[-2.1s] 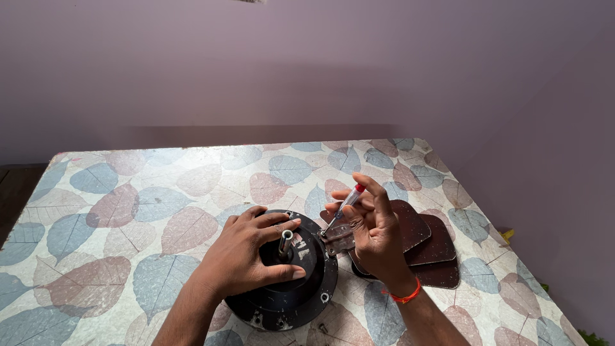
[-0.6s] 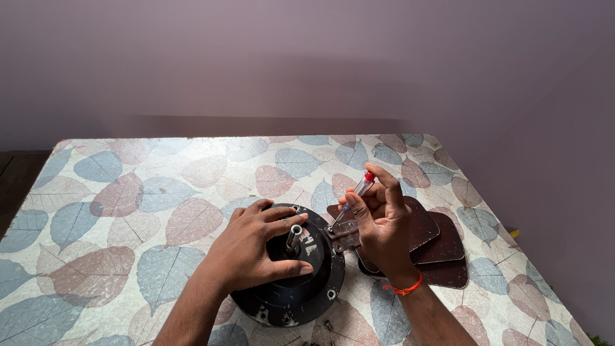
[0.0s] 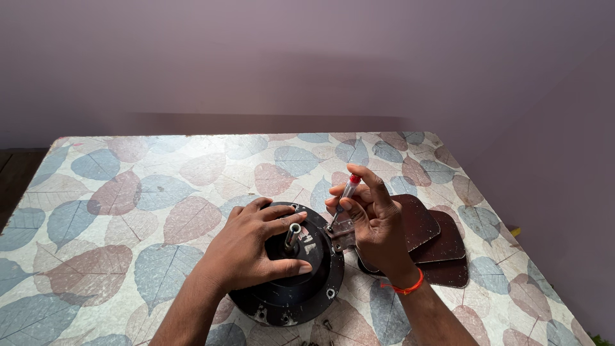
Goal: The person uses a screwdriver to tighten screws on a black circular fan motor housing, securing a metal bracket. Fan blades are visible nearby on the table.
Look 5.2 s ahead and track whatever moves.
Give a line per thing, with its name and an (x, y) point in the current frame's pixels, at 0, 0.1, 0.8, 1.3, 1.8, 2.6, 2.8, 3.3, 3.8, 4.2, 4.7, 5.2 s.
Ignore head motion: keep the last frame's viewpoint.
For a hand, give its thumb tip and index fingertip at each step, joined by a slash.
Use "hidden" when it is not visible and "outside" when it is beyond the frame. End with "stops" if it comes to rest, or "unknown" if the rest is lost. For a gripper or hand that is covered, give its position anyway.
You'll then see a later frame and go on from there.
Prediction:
clear tester screwdriver with red cap: (344, 200) (345, 197) (357, 194) (347, 229) (352, 239) (349, 243) (325, 259) (362, 227) (368, 213) (366, 212) (374, 229) (349, 313)
left hand: (309, 277)/(304, 219) (310, 276)/(301, 220) (310, 275)/(301, 220) (309, 274)/(299, 219) (310, 274)/(299, 219) (308, 257)/(299, 216) (304, 252)/(299, 217) (302, 253)/(301, 215) (303, 253)/(303, 216) stops
right hand: (342, 201)/(349, 165) (346, 199)/(352, 164) (364, 189)/(376, 156) (346, 228)/(353, 207) (357, 243)/(359, 233) (346, 244)/(351, 239) (311, 273)/(322, 264) (375, 229)/(373, 225) (389, 201)/(382, 196) (384, 198)/(380, 186) (386, 223)/(387, 205) (337, 332)/(350, 325)

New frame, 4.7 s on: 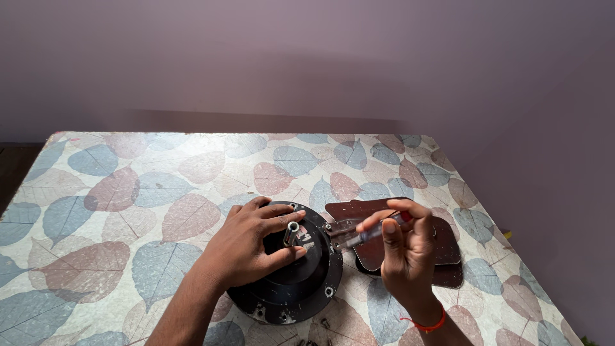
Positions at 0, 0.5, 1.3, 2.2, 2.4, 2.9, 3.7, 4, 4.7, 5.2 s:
clear tester screwdriver with red cap: (375, 230) (347, 313) (338, 320) (358, 245) (357, 243) (359, 245) (358, 245) (356, 248) (375, 219) (376, 221)
right hand: (387, 225)/(388, 207) (335, 332)/(348, 325) (328, 330)/(340, 323) (337, 246)/(340, 246) (335, 243)/(347, 249) (338, 246)/(336, 240) (337, 245)/(342, 245) (338, 248)/(336, 239) (364, 217)/(359, 213) (387, 225)/(406, 198)

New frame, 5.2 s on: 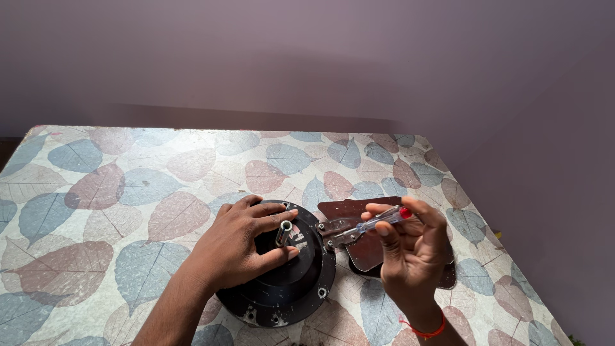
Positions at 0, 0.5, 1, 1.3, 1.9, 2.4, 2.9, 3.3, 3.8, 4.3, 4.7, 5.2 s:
clear tester screwdriver with red cap: (371, 224) (362, 228) (358, 223) (355, 227) (365, 251) (353, 273) (370, 249) (356, 250) (352, 251) (353, 244) (356, 243) (362, 215)
right hand: (382, 227)/(402, 201) (367, 231)/(384, 206) (363, 230)/(384, 203) (347, 230)/(363, 206) (345, 256)/(343, 245) (348, 280)/(340, 265) (346, 246)/(344, 242) (344, 246)/(328, 235) (345, 249)/(326, 235) (325, 247)/(331, 245) (327, 248)/(334, 245) (371, 216)/(380, 190)

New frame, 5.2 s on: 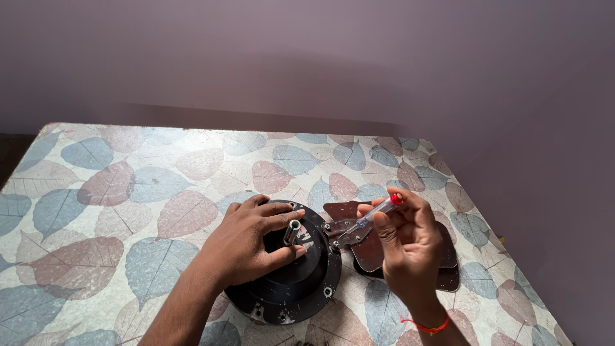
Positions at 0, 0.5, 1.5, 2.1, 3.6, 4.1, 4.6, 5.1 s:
right hand: (378, 218)/(387, 192) (370, 223)/(384, 190) (356, 223)/(380, 191) (362, 224)/(387, 189) stops

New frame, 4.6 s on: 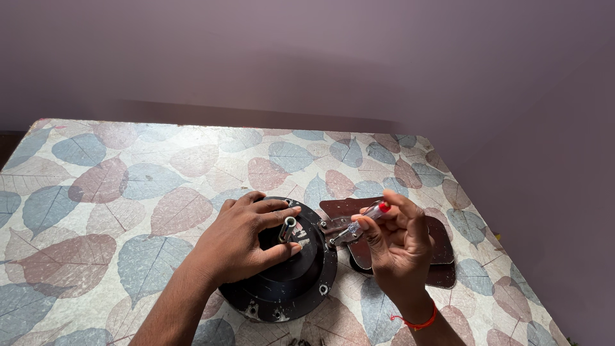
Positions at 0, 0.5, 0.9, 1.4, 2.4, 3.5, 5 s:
right hand: (364, 222)/(384, 193) (363, 225)/(385, 190) (361, 225)/(383, 189) (361, 220)/(383, 183) (364, 210)/(385, 179) (356, 221)/(394, 188) (349, 227)/(391, 193)

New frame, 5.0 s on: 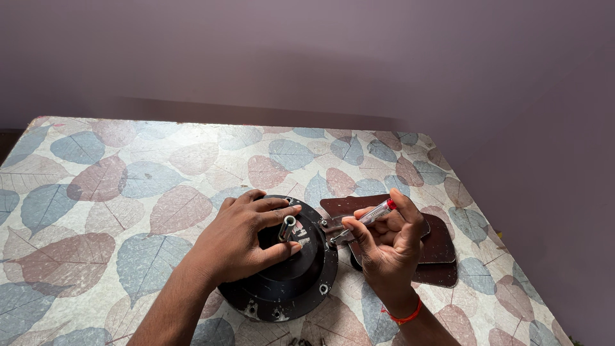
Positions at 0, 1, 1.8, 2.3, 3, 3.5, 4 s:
right hand: (350, 226)/(393, 192) (365, 217)/(385, 180) (359, 224)/(381, 188) (371, 223)/(386, 186) (361, 226)/(385, 186) (367, 215)/(393, 198) (360, 219)/(394, 193)

